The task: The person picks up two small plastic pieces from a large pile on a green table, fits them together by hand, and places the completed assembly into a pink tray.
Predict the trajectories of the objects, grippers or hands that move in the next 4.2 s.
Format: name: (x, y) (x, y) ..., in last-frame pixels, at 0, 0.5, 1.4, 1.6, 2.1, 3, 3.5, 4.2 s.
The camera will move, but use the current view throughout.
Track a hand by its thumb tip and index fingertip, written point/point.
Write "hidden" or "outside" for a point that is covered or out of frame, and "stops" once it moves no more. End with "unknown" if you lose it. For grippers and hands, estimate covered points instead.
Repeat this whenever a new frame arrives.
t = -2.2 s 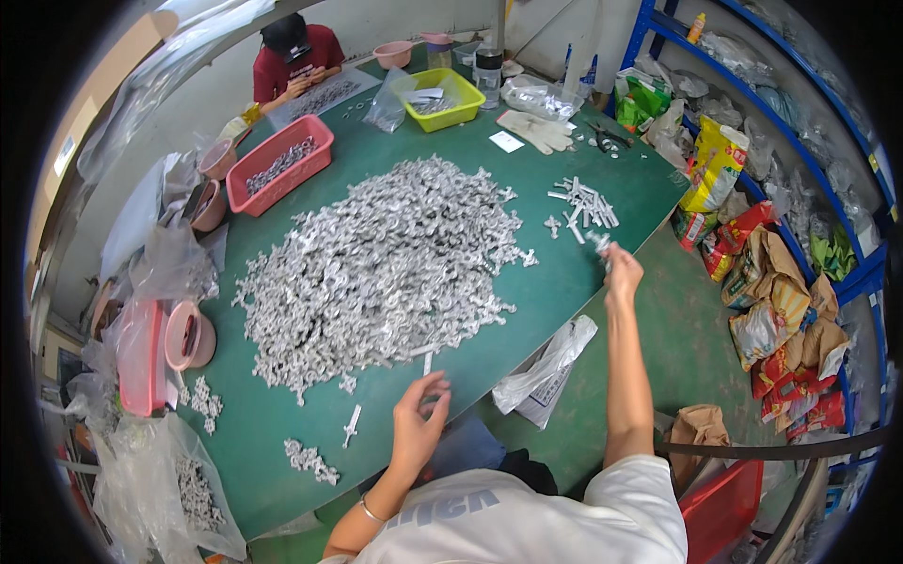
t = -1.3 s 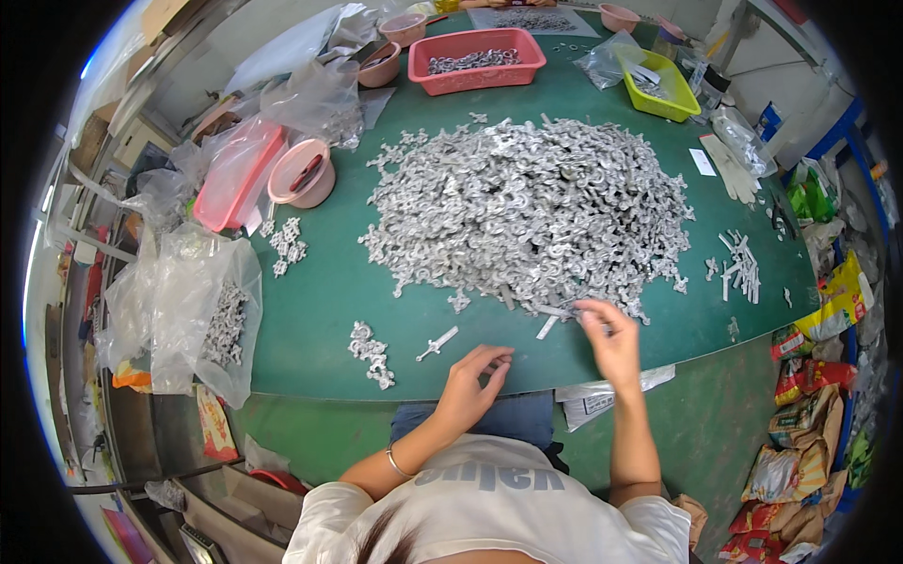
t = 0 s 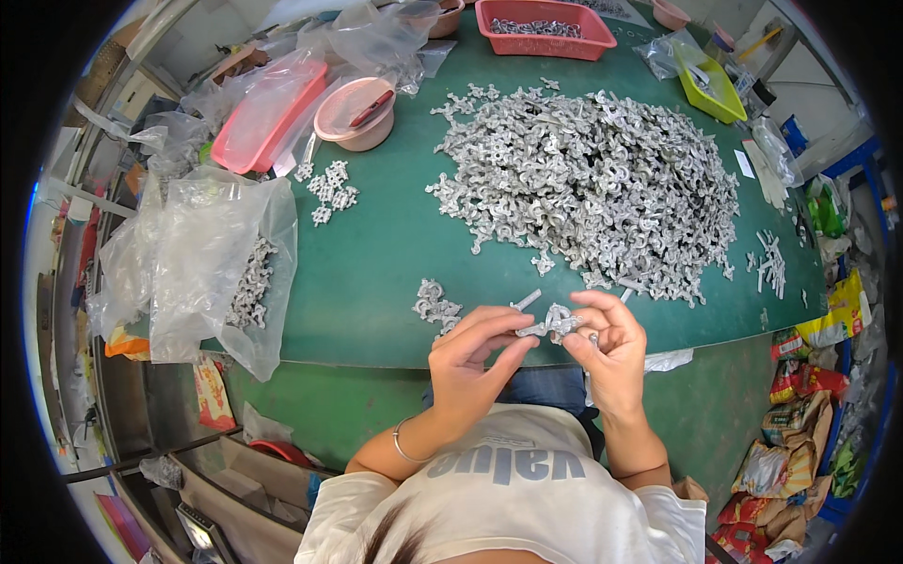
grey ornate cross-shaped piece: (555, 324) (560, 334) (572, 354) (574, 353) hidden hidden hidden hidden
grey ornate cross-shaped piece: hidden hidden hidden hidden hidden (498, 304) (506, 338) (448, 340)
left hand: (524, 341)/(526, 317) (526, 354)/(531, 329) (532, 361)/(543, 366) (532, 363)/(545, 366) (256, 290)/(260, 281) (463, 328)/(457, 292) (502, 352)/(506, 323) (440, 325)/(451, 328)
right hand: (568, 330)/(570, 307) (577, 338)/(577, 320) (601, 336)/(590, 345) (603, 334)/(593, 343) (545, 320)/(544, 301) (526, 315)/(527, 301) (539, 360)/(544, 334) (499, 342)/(495, 339)

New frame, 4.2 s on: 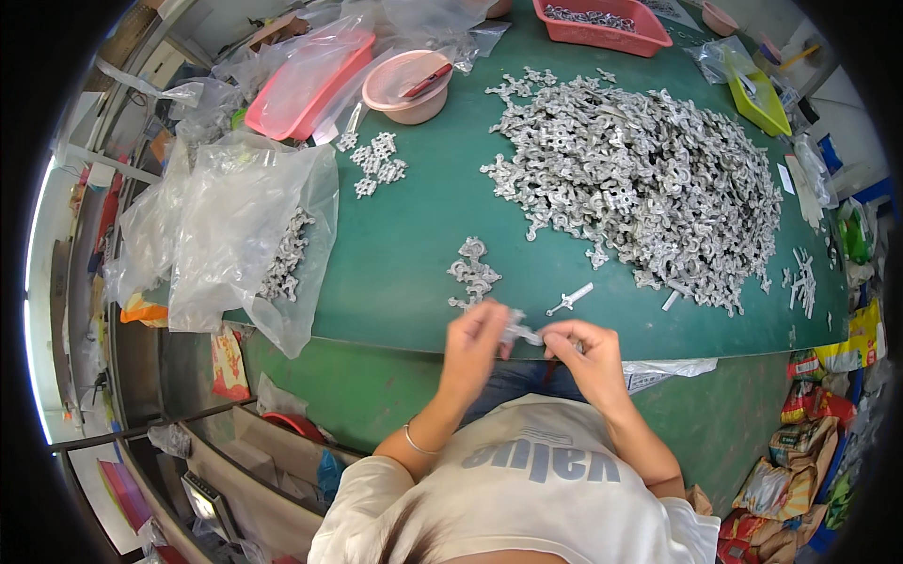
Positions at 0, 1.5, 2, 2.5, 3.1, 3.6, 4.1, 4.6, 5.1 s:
grey ornate cross-shaped piece: (518, 330) (371, 284) stops
grey ornate cross-shaped piece: hidden (560, 312) (580, 334) (585, 344) (591, 354) (597, 358) stops
left hand: (496, 311)/(506, 316) (536, 325)/(545, 297) (551, 344)/(556, 318) (550, 348)/(557, 352) (552, 363)/(566, 370) (564, 384)/(572, 361) (573, 389)/(573, 354) (573, 395)/(568, 343) (568, 384)/(578, 348)
right hand: (553, 334)/(548, 331) (573, 308)/(571, 294) (597, 344)/(600, 325) (611, 338)/(605, 338) (619, 336)/(609, 335) (620, 352)/(610, 335) stops

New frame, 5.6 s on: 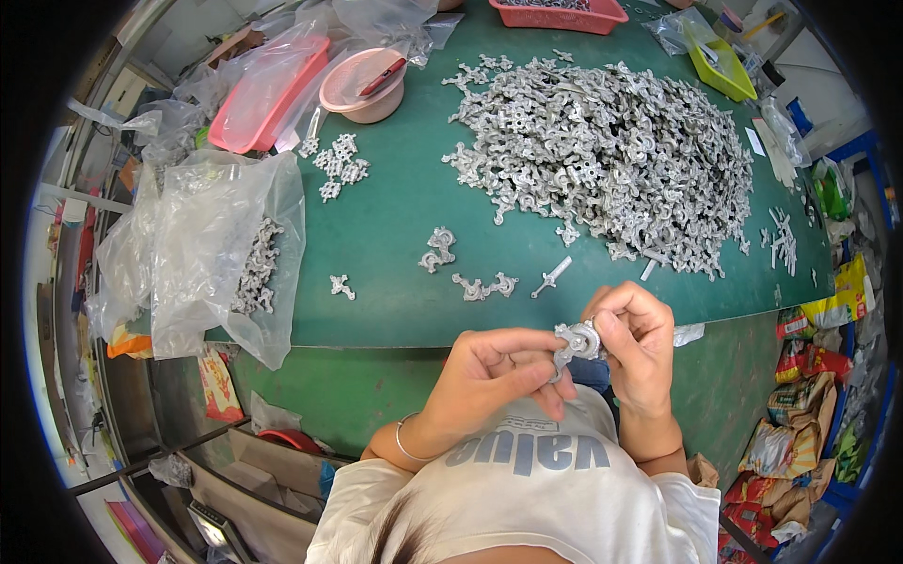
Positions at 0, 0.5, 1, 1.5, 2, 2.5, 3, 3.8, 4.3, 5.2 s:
grey ornate cross-shaped piece: (576, 343) (577, 344) (579, 349) (580, 351) (581, 380) (597, 384) (601, 384) (607, 393) stops
left hand: (542, 369)/(567, 346) (546, 374)/(568, 350) (545, 379)/(570, 355) (546, 377)/(570, 356) (558, 383)/(581, 392) (577, 393)/(597, 394) (581, 387)/(600, 400) (586, 391)/(602, 409) (583, 389)/(600, 411) (586, 396)/(604, 406)
right hand: (598, 318)/(593, 321) (595, 317)/(592, 325) (599, 320)/(594, 326) (599, 325)/(596, 331) (590, 342)/(588, 348) (595, 350)/(597, 358) (606, 344)/(606, 355) (619, 359)/(618, 366) stops

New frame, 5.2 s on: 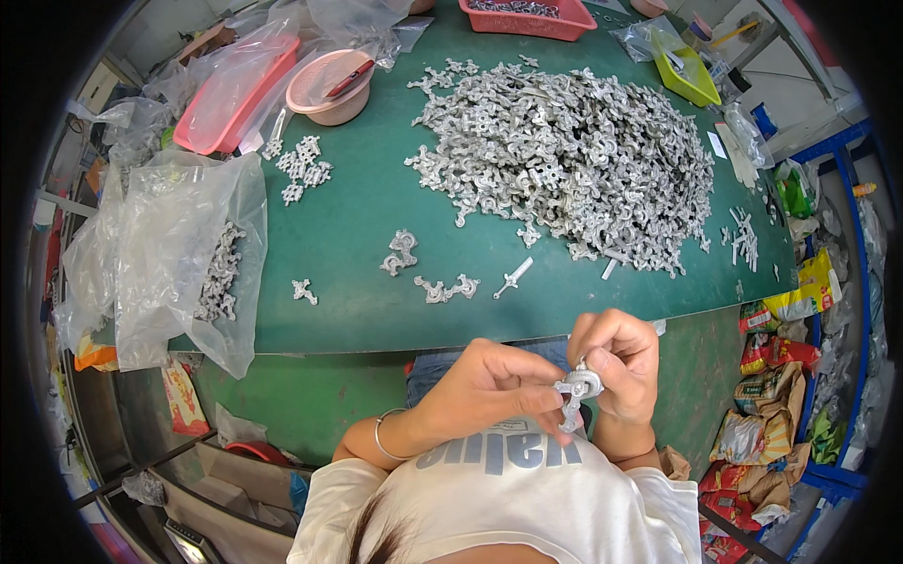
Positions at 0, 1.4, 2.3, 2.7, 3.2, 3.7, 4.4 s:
grey ornate cross-shaped piece: (580, 388) (569, 358) (554, 317) (558, 334) (562, 343) (568, 346) (574, 348)
left hand: (555, 391)/(573, 400) (549, 386)/(554, 328) (541, 345)/(545, 292) (537, 356)/(551, 301) (538, 362)/(559, 306) (544, 366)/(567, 310) (551, 369)/(570, 312)
right hand: (586, 355)/(587, 362) (581, 382)/(590, 359) (576, 332)/(578, 322) (567, 362)/(581, 345) (557, 381)/(582, 358) (559, 383)/(587, 362) (571, 387)/(597, 364)

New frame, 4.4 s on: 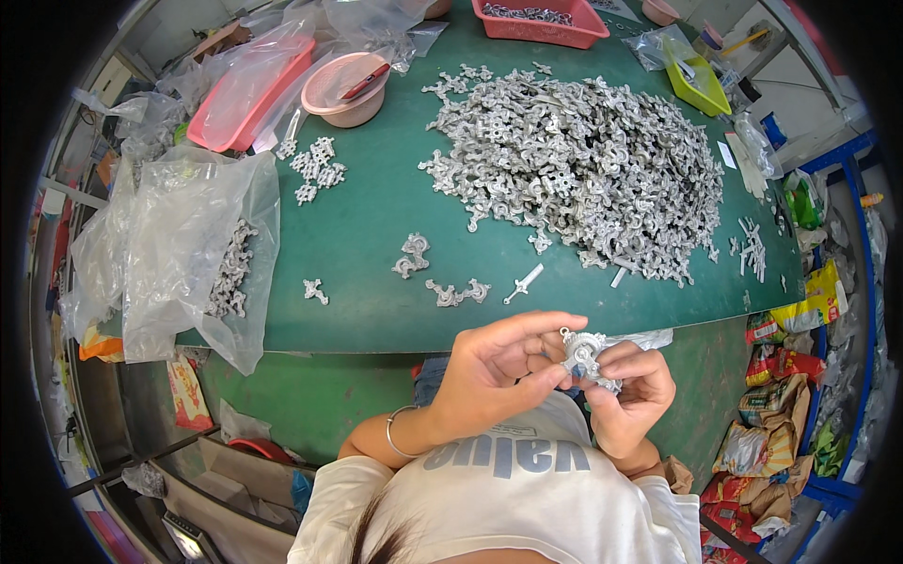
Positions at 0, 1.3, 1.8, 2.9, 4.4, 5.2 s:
grey ornate cross-shaped piece: (584, 354) (581, 360) (582, 357) (616, 314) (594, 321) hidden
grey ornate cross-shaped piece: hidden hidden hidden hidden (418, 251) (545, 289)
left hand: (561, 374)/(581, 318) (556, 378)/(580, 322) (558, 376)/(580, 324) (594, 335)/(604, 297) (425, 259)/(412, 239) (549, 304)/(539, 259)
right hand: (580, 392)/(606, 370) (568, 401)/(601, 378) (573, 398)/(604, 375) (639, 332)/(634, 325) (591, 292)/(573, 289) (560, 328)/(548, 327)

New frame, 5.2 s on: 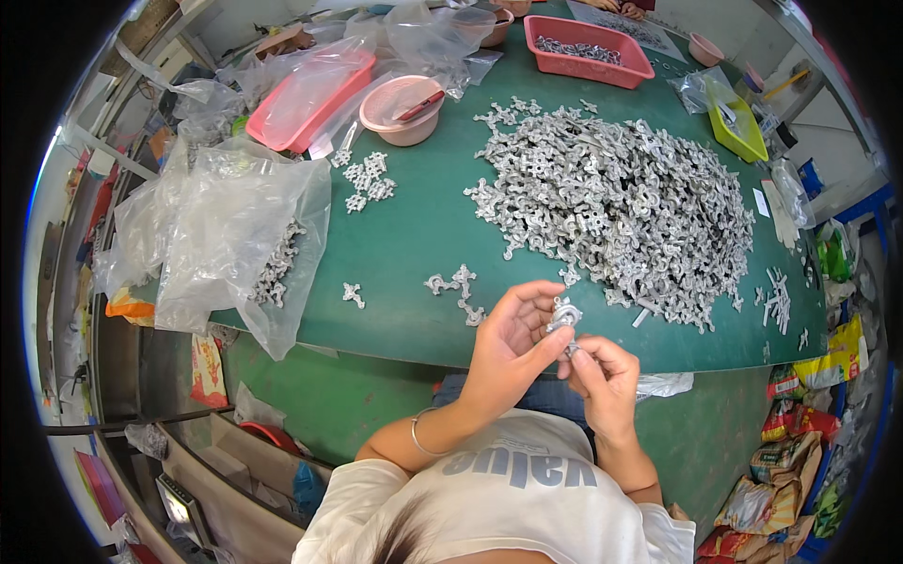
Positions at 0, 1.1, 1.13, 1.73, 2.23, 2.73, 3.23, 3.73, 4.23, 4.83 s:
grey ornate cross-shaped piece: (563, 319) (597, 371) (597, 371) (599, 369) (595, 372) (586, 392) (597, 390) stops
left hand: (564, 333)/(560, 291) (574, 387)/(587, 334) (573, 386)/(587, 334) (576, 388)/(589, 335) (576, 385)/(587, 334) (570, 405)/(592, 338) (570, 401)/(589, 338) (569, 399)/(592, 346) (571, 396)/(594, 347) (582, 394)/(598, 359)
right hand: (573, 356)/(563, 354) (608, 399)/(602, 401) (607, 400)/(602, 401) (620, 393)/(609, 396) (615, 392)/(611, 390) (599, 404)/(620, 379) (595, 416)/(624, 393) (588, 415)/(619, 397) (592, 410)/(621, 395) (597, 416)/(615, 412)

